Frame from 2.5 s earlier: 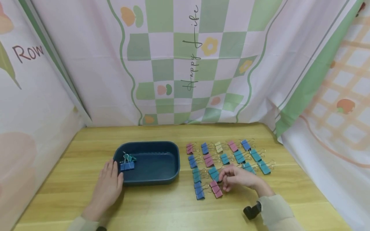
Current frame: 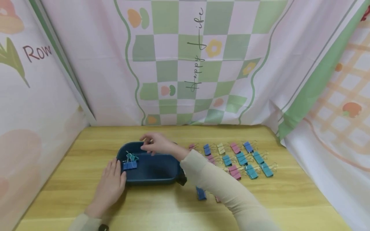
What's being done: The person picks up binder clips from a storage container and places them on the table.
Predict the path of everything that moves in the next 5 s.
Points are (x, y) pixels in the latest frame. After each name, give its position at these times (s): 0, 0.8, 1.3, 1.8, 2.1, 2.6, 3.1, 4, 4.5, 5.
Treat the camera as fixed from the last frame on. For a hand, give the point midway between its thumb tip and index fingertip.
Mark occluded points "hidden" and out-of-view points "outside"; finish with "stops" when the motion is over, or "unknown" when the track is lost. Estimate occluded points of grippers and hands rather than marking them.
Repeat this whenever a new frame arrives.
teal binder clip: (131, 157) (131, 157) (131, 157) (132, 157) (132, 157) (133, 156) (142, 153) (159, 149) (177, 150) (192, 153)
right hand: (148, 145) (134, 147) (132, 152) (131, 154) (134, 156) (138, 151) (147, 147) (170, 142) (189, 143) (206, 146)

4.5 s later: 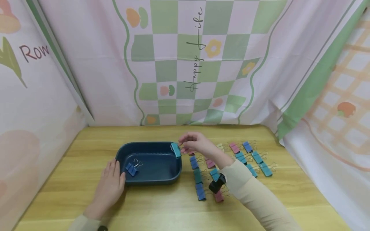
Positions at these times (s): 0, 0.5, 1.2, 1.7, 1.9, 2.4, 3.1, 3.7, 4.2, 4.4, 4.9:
teal binder clip: (176, 150) (191, 153) (224, 170) (234, 181) (235, 186) (234, 188) stops
right hand: (188, 143) (205, 147) (239, 162) (248, 175) (249, 178) (249, 182) (250, 182) (242, 160) (201, 152) (188, 152) (162, 152)

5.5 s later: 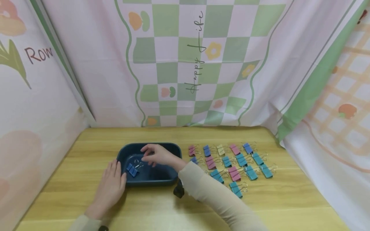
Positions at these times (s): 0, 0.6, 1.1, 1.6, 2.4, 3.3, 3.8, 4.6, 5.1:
blue binder clip: (132, 170) (132, 170) (132, 170) (134, 170) (150, 166) (174, 155) (198, 152) (241, 158) (253, 174)
right hand: (149, 155) (143, 164) (142, 166) (145, 165) (159, 156) (187, 145) (214, 143) (257, 154) (270, 169)

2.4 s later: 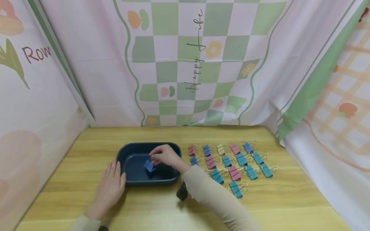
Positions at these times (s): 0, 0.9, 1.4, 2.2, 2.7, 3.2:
blue binder clip: (150, 166) (173, 155) (198, 151) (241, 157) (253, 174) (254, 188)
right hand: (159, 156) (186, 145) (214, 143) (258, 153) (270, 169) (270, 180)

